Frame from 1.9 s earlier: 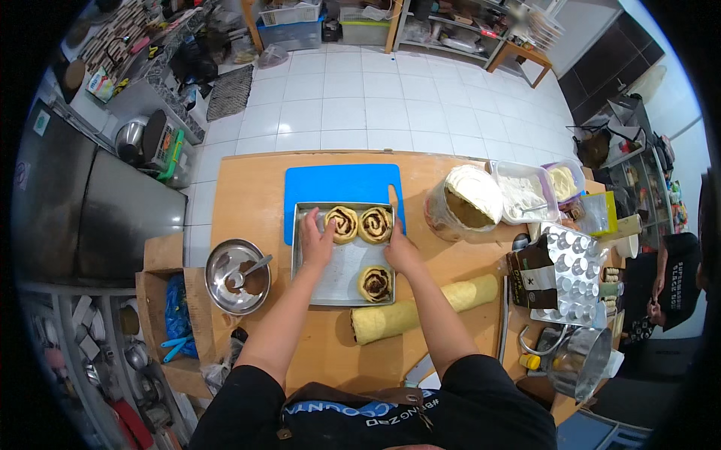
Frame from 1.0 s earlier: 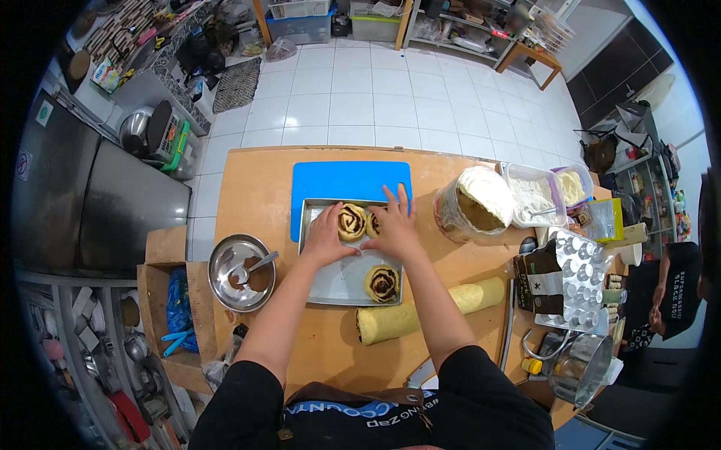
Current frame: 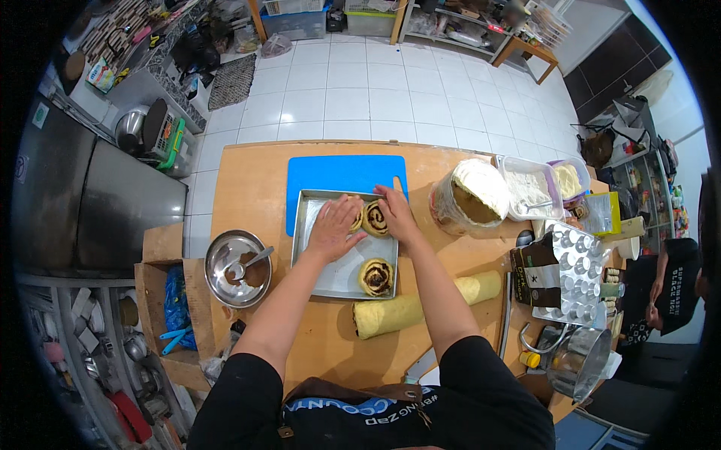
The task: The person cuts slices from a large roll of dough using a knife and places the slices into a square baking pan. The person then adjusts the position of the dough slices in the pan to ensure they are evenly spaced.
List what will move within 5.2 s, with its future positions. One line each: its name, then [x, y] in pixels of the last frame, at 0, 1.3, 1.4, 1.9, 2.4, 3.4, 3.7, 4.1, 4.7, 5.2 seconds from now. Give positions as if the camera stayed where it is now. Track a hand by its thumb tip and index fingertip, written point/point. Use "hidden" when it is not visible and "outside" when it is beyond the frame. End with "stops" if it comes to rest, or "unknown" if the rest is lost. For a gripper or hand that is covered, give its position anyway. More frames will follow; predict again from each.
kitchen knife with mint-green handle: [421, 366] [426, 351] [434, 357] [398, 364] [389, 350] [389, 337] [383, 337] [384, 334] stops
left hand: [365, 235]/[361, 201] [315, 369]/[303, 340] [325, 367]/[315, 332] [372, 332]/[372, 282] [378, 331]/[374, 280] [361, 327]/[348, 271] [366, 329]/[358, 280] [370, 320]/[366, 287] stops
right hand: [381, 199]/[378, 186] [412, 357]/[434, 350] [420, 362]/[439, 355] [400, 386]/[413, 367] [394, 378]/[403, 355] [391, 370]/[402, 348] [388, 366]/[395, 345] [387, 363]/[394, 342] [386, 360]/[398, 347] [388, 356]/[391, 351]

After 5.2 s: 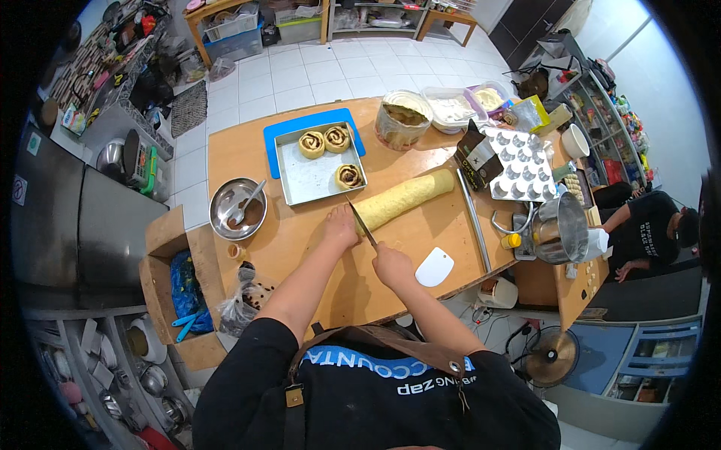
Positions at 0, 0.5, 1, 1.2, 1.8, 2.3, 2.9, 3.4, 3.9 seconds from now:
kitchen knife with mint-green handle: [367, 232] [366, 229] [363, 226] [364, 228] [362, 232] [394, 249] [423, 259] [418, 267] [418, 267]
swirled cinnamon dough slice: hidden hidden hidden hidden [349, 221] [345, 223] [346, 228] [335, 231] [338, 231]
left hand: [362, 240]/[347, 208] [358, 239]/[348, 213] [355, 240]/[345, 213] [355, 239]/[345, 210] [355, 237]/[344, 208] [354, 239]/[337, 210] [357, 245]/[342, 204] [345, 242]/[337, 222] [343, 243]/[338, 225]
right hand: [381, 258]/[383, 255] [380, 257]/[382, 256] [372, 253]/[374, 250] [373, 252]/[375, 251] [368, 253]/[372, 250] [401, 277]/[407, 274] [410, 274]/[413, 275] [404, 278]/[420, 271] [417, 277]/[431, 265]

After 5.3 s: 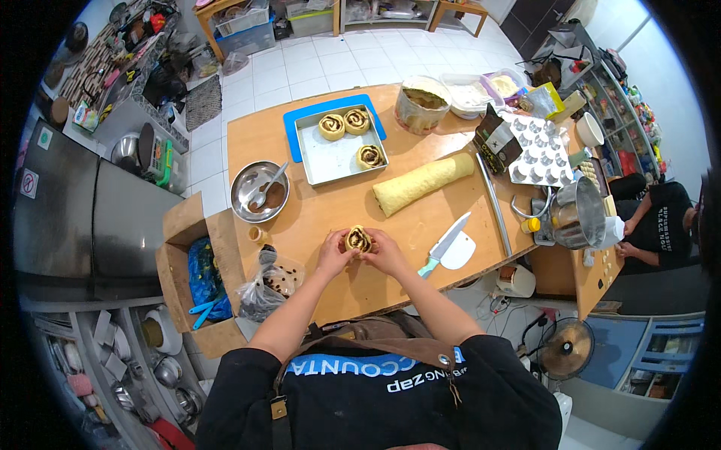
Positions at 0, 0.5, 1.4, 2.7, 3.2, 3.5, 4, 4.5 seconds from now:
swirled cinnamon dough slice: [358, 240] [360, 239] [351, 236] [345, 170] [347, 170] [343, 170] [350, 168] [342, 167]
left hand: [360, 252]/[349, 232] [373, 269]/[365, 234] [334, 267]/[310, 239] [331, 232]/[308, 210] [343, 172]/[328, 163] [345, 166]/[334, 157] [364, 176]/[344, 152] [369, 200]/[355, 167]
right hand: [360, 260]/[364, 228] [380, 259]/[393, 224] [359, 259]/[345, 236] [359, 173]/[332, 172] [373, 178]/[369, 179] [364, 183]/[358, 185] [383, 161]/[377, 160] [386, 154]/[381, 151]

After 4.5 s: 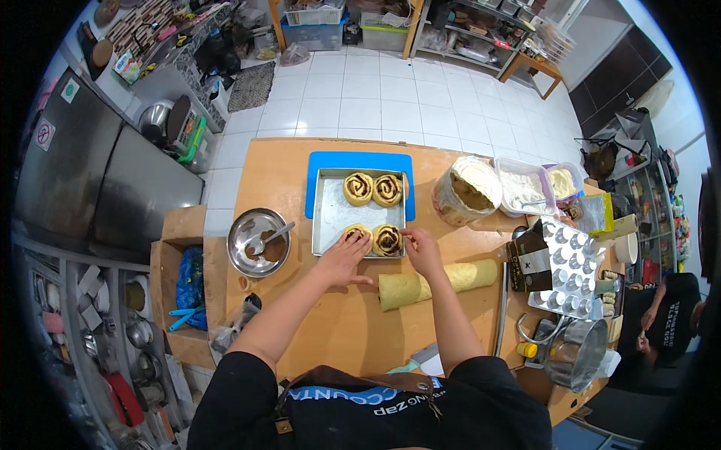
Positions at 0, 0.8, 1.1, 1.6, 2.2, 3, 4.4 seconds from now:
left hand: [372, 281]/[369, 239] [366, 252]/[353, 215] [374, 275]/[371, 234] [374, 266]/[363, 221] [377, 245]/[365, 215] [366, 281]/[364, 236] [384, 261]/[383, 215]
right hand: [406, 238]/[403, 231] [386, 250]/[381, 243] [393, 256]/[390, 253] [375, 265]/[374, 227] [380, 264]/[383, 217] [409, 260]/[416, 238] [409, 395]/[417, 390]

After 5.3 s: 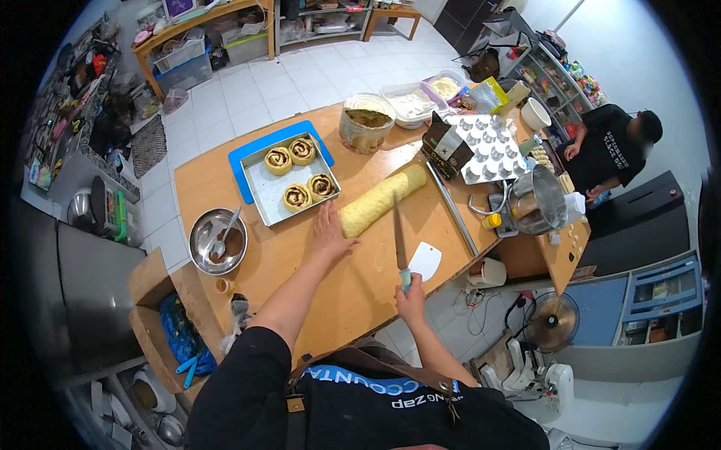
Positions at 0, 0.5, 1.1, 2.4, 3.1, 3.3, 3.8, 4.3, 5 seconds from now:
kitchen knife with mint-green handle: [401, 245] [365, 231] [365, 233] [360, 226] [359, 230] [359, 229] [359, 235] [358, 233] [354, 227]
left hand: [356, 240]/[333, 203] [347, 241]/[327, 209] [346, 240]/[328, 212] [351, 236]/[343, 217] [356, 243]/[336, 209] [356, 242]/[336, 209] [356, 243]/[337, 210] [354, 241]/[336, 211] [351, 240]/[330, 209]
right hand: [399, 287]/[410, 275] [380, 269]/[383, 246] [381, 270]/[383, 248] [377, 255]/[382, 251] [377, 254]/[378, 251] [375, 254]/[378, 251] [372, 256]/[374, 251] [371, 257]/[373, 251] [368, 247]/[369, 242]

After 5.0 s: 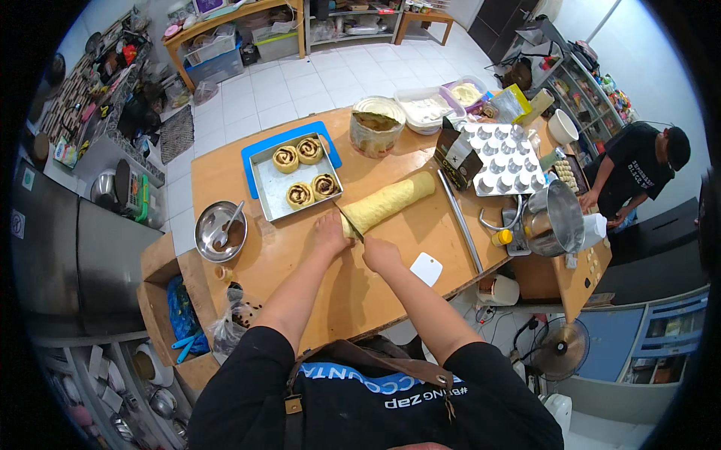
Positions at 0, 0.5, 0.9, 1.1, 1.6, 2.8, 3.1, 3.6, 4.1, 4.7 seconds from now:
kitchen knife with mint-green handle: [356, 231] [358, 232] [413, 256] [414, 262] [397, 270] stops
swirled cinnamon dough slice: [346, 228] [341, 228] [345, 229] [342, 228] [340, 235] [283, 203] stops
left hand: [353, 243]/[335, 210] [351, 244]/[334, 212] [354, 242]/[336, 203] [353, 245]/[336, 209] [349, 246]/[334, 208] [286, 216]/[287, 192] [288, 206]/[271, 183] [300, 232]/[278, 197] [281, 195]/[272, 189] [288, 200]/[281, 189]
right hand: [368, 252]/[371, 247] [372, 260]/[377, 256] [412, 284]/[418, 283] [413, 291]/[419, 290] [400, 282]/[415, 272] [416, 275]/[432, 268] stops

